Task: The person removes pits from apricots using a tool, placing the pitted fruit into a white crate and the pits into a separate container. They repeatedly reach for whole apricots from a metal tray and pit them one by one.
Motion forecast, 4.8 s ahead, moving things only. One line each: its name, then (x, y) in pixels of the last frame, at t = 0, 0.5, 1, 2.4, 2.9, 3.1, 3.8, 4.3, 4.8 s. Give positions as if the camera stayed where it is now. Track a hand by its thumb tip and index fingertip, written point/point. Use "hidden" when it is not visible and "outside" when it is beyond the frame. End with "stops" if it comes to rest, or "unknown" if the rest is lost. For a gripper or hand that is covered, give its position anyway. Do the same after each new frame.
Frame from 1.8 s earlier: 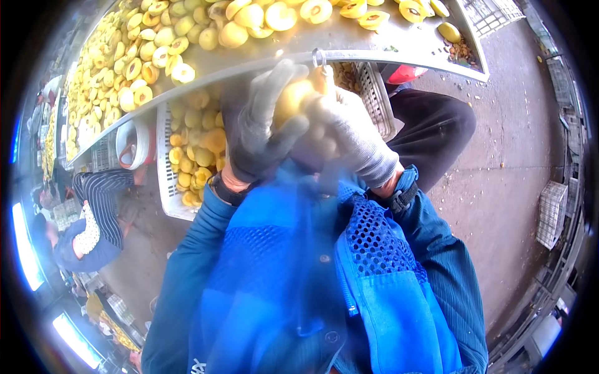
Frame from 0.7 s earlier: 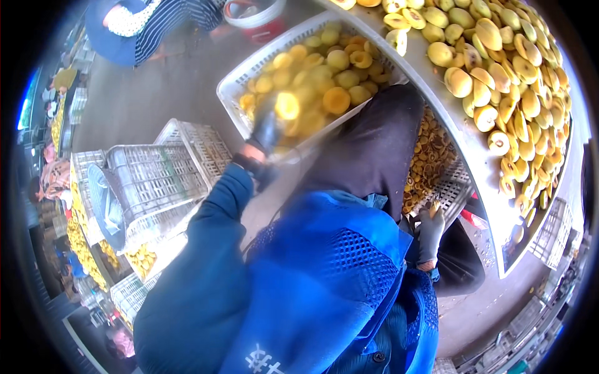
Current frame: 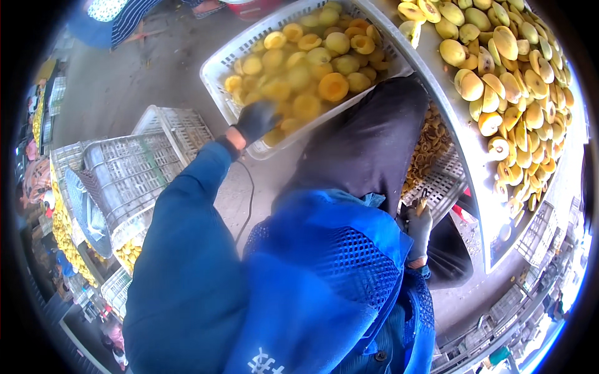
pitting tool with metal loop: (421, 205) (416, 206) (417, 204) (496, 224) (472, 202) (467, 200) (462, 226) (477, 245) (453, 200)
yellow apricot half: hidden hidden hidden (497, 205) (494, 199) (502, 215) (482, 212) (493, 190) (473, 168)
left hand: (281, 116)/(278, 106) (296, 120)/(300, 112) (287, 85)/(284, 82) (499, 217)/(501, 204) (508, 186)/(502, 181) (507, 231)/(514, 200) (471, 206)/(504, 204) (516, 167)/(509, 182) (487, 152)/(486, 159)
right hand: (411, 202)/(415, 198) (407, 207)/(412, 201) (406, 206)/(411, 201) (491, 219)/(495, 210) (449, 208)/(466, 209) (444, 208)/(464, 205) (453, 234)/(454, 217) (464, 261)/(454, 260) (446, 203)/(450, 207)

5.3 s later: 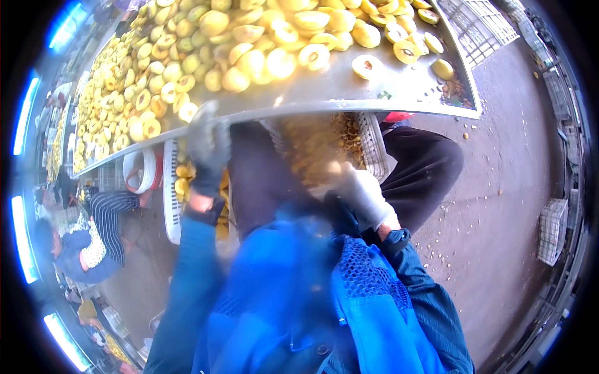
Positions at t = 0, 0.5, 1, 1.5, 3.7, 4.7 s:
pitting tool with metal loop: (335, 168) (378, 153) (340, 113) (319, 137) (327, 157) (338, 164)
yellow apricot half: (367, 67) (369, 75) (307, 109) (288, 125) (249, 116) hidden
left hand: (223, 117)/(215, 104) (373, 70)/(372, 58) (279, 91)/(307, 77) (271, 119)/(289, 92) (209, 96)/(256, 84) (280, 84)/(277, 59)
right hand: (334, 181)/(341, 173) (370, 164)/(369, 157) (325, 125)/(324, 118) (316, 165)/(322, 148) (327, 167)/(325, 158) (335, 170)/(344, 163)

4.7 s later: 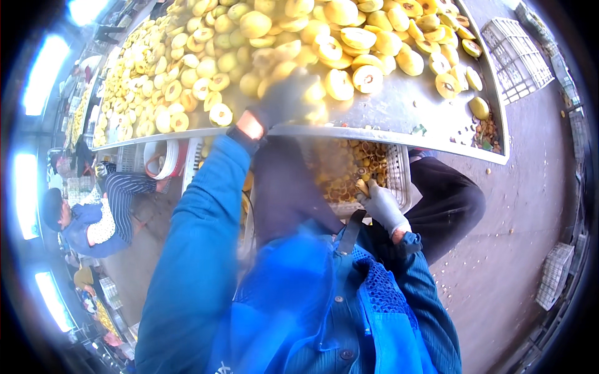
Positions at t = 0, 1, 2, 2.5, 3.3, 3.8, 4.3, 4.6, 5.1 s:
pitting tool with metal loop: (362, 187) (370, 140) (300, 172) (299, 175) (298, 184) (301, 175) (307, 168) (307, 170) (307, 174)
yellow apricot half: (312, 92) (331, 138) (292, 160) (294, 165) (292, 173) (297, 158) (302, 150) (300, 152) (300, 159)
left hand: (316, 101)/(316, 74) (304, 118)/(320, 105) (279, 157)/(279, 145) (287, 145)/(295, 158) (279, 152)/(298, 161) (269, 136)/(298, 138) (276, 130)/(303, 134) (272, 127)/(299, 125) (274, 134)/(306, 130)
right hand: (358, 192)/(368, 187) (350, 157)/(354, 138) (298, 186)/(304, 180) (300, 187)/(305, 181) (297, 199)/(297, 194) (293, 196)/(291, 191) (296, 205)/(301, 188) (294, 202)/(303, 192) (290, 202)/(298, 190)

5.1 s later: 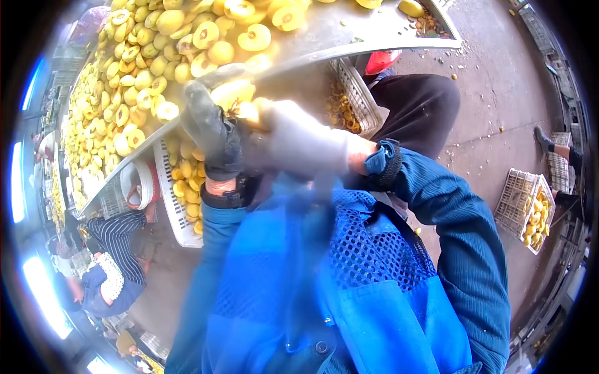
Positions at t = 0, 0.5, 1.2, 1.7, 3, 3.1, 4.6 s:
pitting tool with metal loop: (250, 111) (266, 125) (267, 113) (288, 112) (329, 101) (326, 103) (300, 45)
yellow apricot half: (233, 94) (253, 100) (248, 98) (242, 109) (218, 219) (222, 218) hidden
yellow apricot half: (254, 38) (254, 38) (254, 38) (254, 38) (254, 38) (254, 38) (269, 58)
left hand: (199, 80)/(231, 70) (229, 79)/(254, 80) (200, 83)/(242, 75) (201, 106)/(236, 84) (202, 221)/(204, 216) (205, 219)/(208, 216) (265, 57)/(267, 42)
right hand: (241, 142)/(250, 133) (262, 143)/(258, 140) (275, 138)/(267, 125) (285, 146)/(282, 115) (336, 94)/(340, 113) (335, 95)/(339, 113) (277, 60)/(286, 51)

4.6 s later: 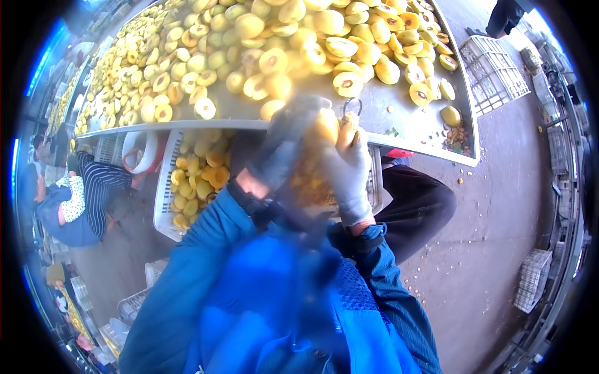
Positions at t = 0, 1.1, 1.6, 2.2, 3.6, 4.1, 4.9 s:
pitting tool with metal loop: (349, 123) (293, 159) (293, 165) (295, 169) (333, 179) (353, 183) (337, 181)
yellow apricot half: (322, 128) (266, 142) (278, 144) (288, 143) (255, 148) (204, 197) hidden
left hand: (319, 123)/(324, 107) (226, 128)/(261, 106) (271, 137)/(268, 113) (279, 123)/(290, 108) (230, 131)/(264, 125) (194, 200)/(197, 197) (325, 85)/(324, 71)
right hand: (326, 129)/(335, 122) (289, 181)/(287, 159) (281, 185)/(294, 168) (288, 189)/(284, 180) (330, 188)/(334, 182) (343, 187)/(345, 191) (331, 188)/(332, 189)

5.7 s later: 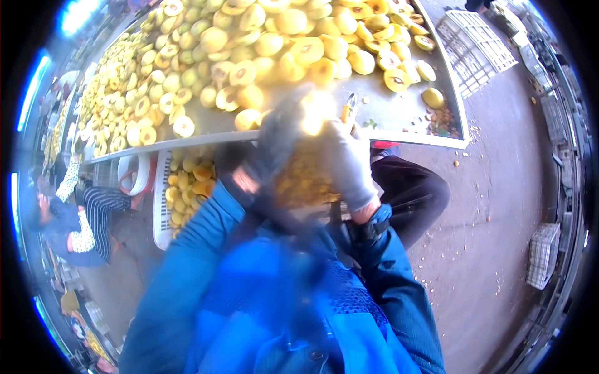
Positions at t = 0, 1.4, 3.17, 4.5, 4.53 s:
pitting tool with metal loop: (349, 113) (276, 155) (340, 174) (324, 128) (322, 126)
yellow apricot half: (316, 111) (262, 136) (236, 153) hidden hidden
yellow apricot half: (277, 118) (277, 118) (277, 118) (289, 133) (285, 134)
left hand: (309, 109)/(312, 89) (239, 121)/(264, 115) (196, 153)/(221, 141) (289, 124)/(298, 110) (287, 126)/(300, 113)
right hand: (331, 121)/(327, 121) (265, 181)/(279, 160) (317, 180)/(319, 186) (305, 140)/(308, 132) (304, 138)/(306, 131)

